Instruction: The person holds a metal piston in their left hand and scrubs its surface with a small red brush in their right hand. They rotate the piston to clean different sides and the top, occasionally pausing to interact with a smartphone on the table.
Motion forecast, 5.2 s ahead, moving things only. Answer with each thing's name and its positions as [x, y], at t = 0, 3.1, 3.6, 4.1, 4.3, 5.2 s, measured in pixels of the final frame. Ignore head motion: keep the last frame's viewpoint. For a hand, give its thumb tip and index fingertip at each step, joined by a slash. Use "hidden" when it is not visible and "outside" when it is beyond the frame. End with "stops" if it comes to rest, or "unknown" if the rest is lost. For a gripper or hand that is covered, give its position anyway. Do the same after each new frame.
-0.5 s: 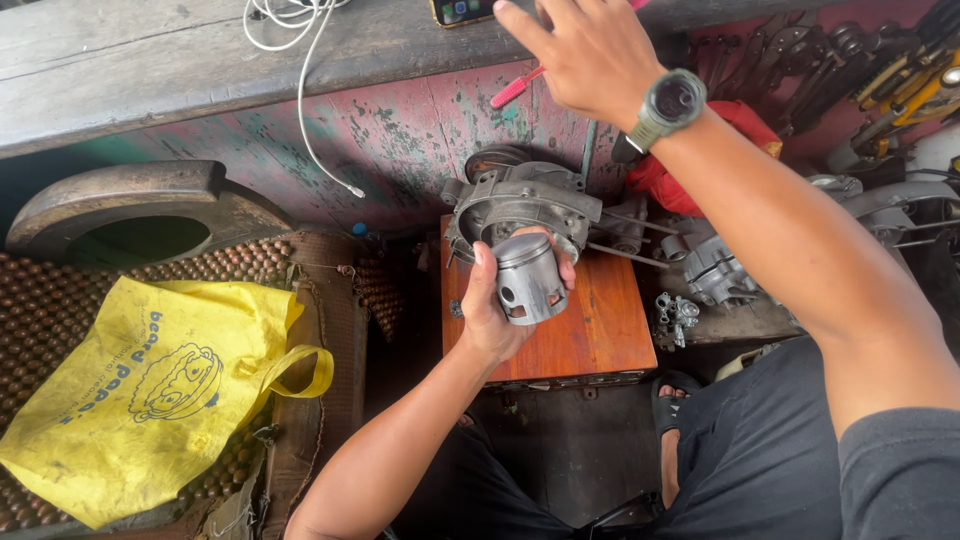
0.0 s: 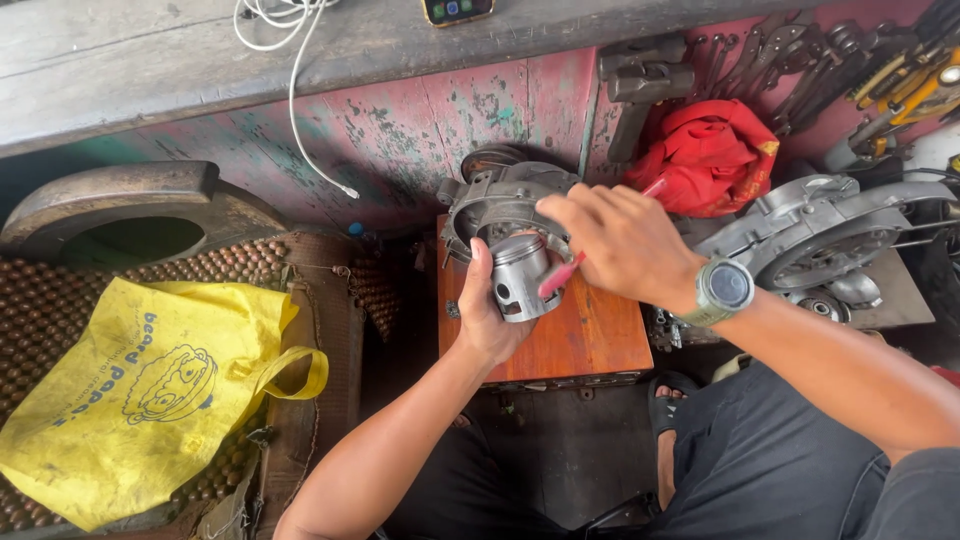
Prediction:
silver metal piston: [523, 278] [520, 280] [518, 279] [519, 279] [517, 277] [521, 254]
small red toothbrush: [574, 262] hidden hidden hidden [526, 113] [569, 183]
left hand: [469, 240]/[541, 239] [470, 246]/[542, 245] [466, 248]/[540, 238] [471, 245]/[543, 245] [467, 243]/[541, 242] [474, 219]/[532, 220]

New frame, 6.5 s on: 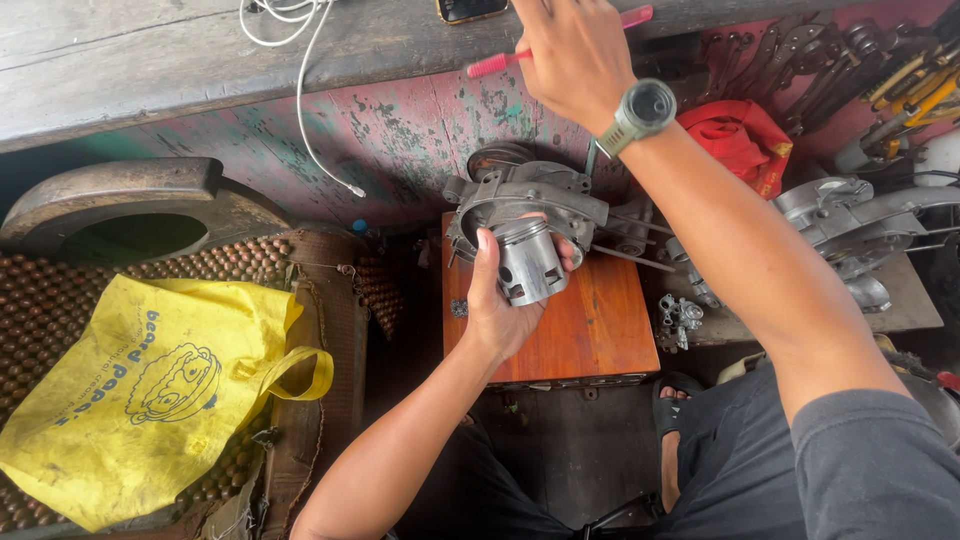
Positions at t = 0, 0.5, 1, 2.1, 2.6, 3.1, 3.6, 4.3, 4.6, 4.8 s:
silver metal piston: [528, 261] [524, 260] [554, 234] [526, 230] [505, 220] [500, 218] [495, 219] stops
small red toothbrush: [523, 54] [561, 228] [591, 226] [581, 201] [532, 51] [520, 40] [516, 48] [525, 66] stops
left hand: [479, 233]/[544, 225] [472, 221]/[545, 220] [513, 186]/[569, 191] [473, 200]/[538, 187] [455, 193]/[515, 184] [449, 191]/[510, 182] [443, 193]/[505, 183] stops
right hand: [536, 37]/outside [570, 230]/[571, 219] [605, 222]/[593, 212] [577, 211]/[570, 201] [549, 35]/outside [544, 25]/outside [543, 22]/outside [548, 20]/[491, 2] [545, 23]/[489, 9] [544, 28]/[482, 8]

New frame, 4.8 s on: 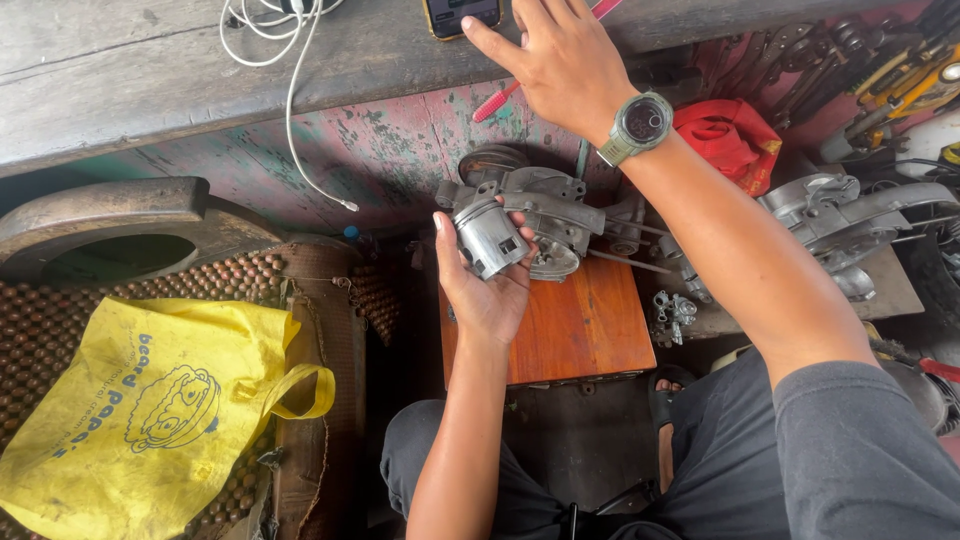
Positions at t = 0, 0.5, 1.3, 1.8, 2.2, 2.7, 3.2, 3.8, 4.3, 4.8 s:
small red toothbrush: [514, 85] [515, 85] [519, 82] [513, 70] [522, 67] [520, 68] [517, 76] stops
right hand: [536, 41]/[473, 24] [540, 35]/[478, 19] [541, 38]/[487, 13] [543, 37]/outside [544, 40]/outside [544, 41]/outside [537, 42]/[481, 1] [544, 43]/outside [542, 51]/[495, 5] [544, 46]/outside

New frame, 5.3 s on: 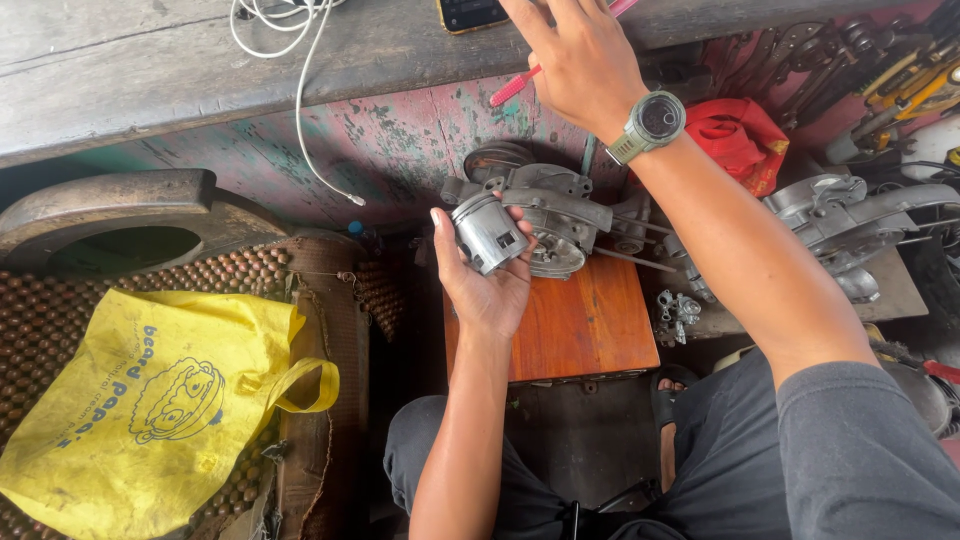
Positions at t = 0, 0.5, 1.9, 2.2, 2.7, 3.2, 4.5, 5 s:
silver metal piston: [489, 231] [488, 231] [486, 231] [486, 231] [486, 231] [546, 254] [560, 259] [537, 255]
small red toothbrush: [535, 71] [533, 63] [521, 68] [525, 66] [532, 59] [598, 257] [614, 65] [606, 41]
left hand: [433, 212]/[498, 196] [432, 212]/[497, 198] [431, 212]/[495, 197] [431, 212]/[497, 197] [431, 212]/[495, 198] [498, 220]/[559, 218] [520, 226]/[564, 217] [488, 225]/[545, 216]
right hand: [554, 43]/outside [555, 34]/outside [548, 31]/outside [553, 38]/outside [555, 38]/outside [587, 267]/[569, 207] [550, 89]/[584, 5] unknown

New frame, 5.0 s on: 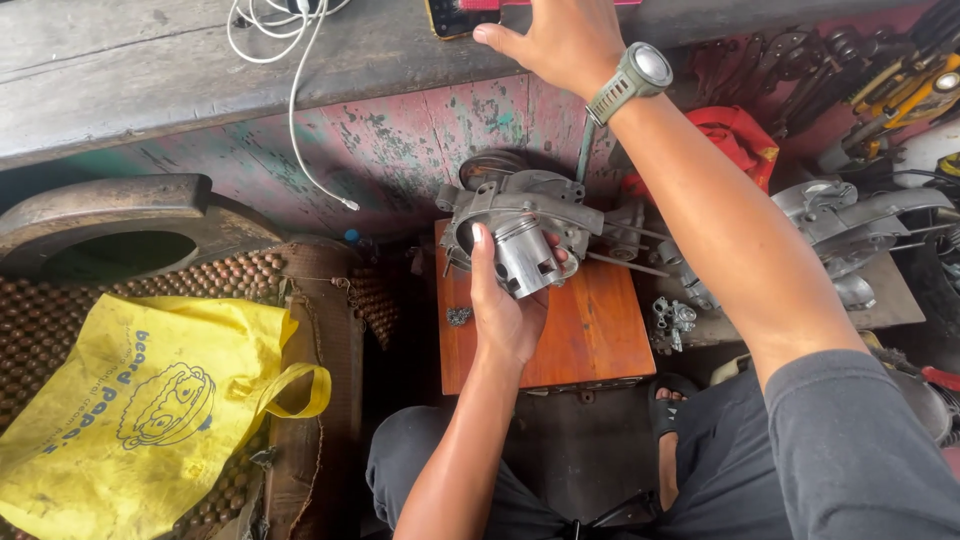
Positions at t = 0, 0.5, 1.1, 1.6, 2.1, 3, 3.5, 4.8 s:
silver metal piston: [526, 256] [524, 258] [576, 279] [579, 285] [580, 291] [604, 274] [601, 277] [601, 281]
small red toothbrush: [592, 47] [585, 24] [625, 245] [644, 263] [662, 248] [676, 239] [667, 254] [688, 237]
left hand: [477, 226]/[535, 219] [475, 225]/[531, 219] [536, 235]/[586, 237] [542, 251]/[584, 245] [541, 256]/[584, 246] [573, 240]/[605, 228] [567, 247]/[603, 231] [572, 271]/[600, 220]

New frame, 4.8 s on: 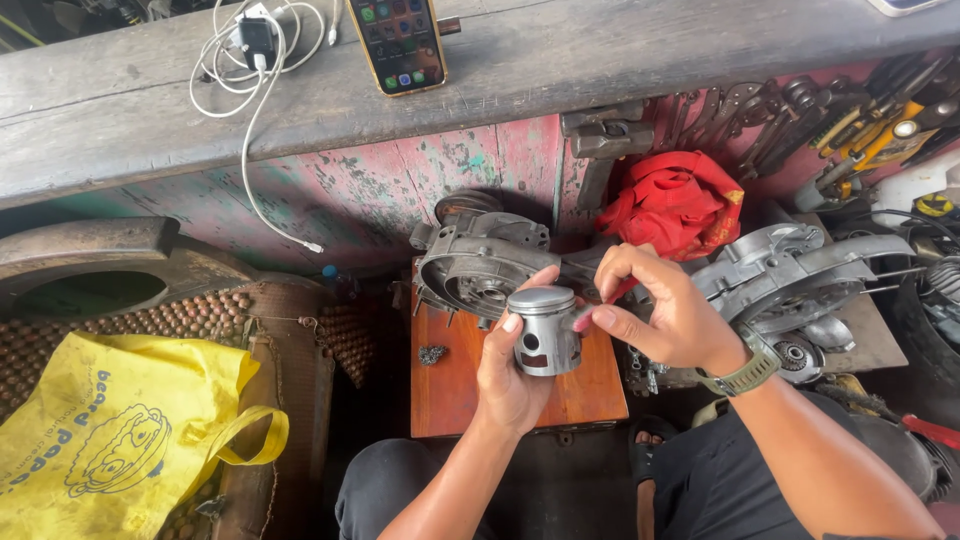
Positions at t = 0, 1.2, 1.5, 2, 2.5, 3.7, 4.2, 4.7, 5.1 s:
small red toothbrush: [621, 289] [607, 303] stops
right hand: [591, 312]/[605, 302] [579, 327]/[599, 314] [577, 327]/[598, 314] [577, 334]/[595, 317] [579, 326]/[599, 312] stops

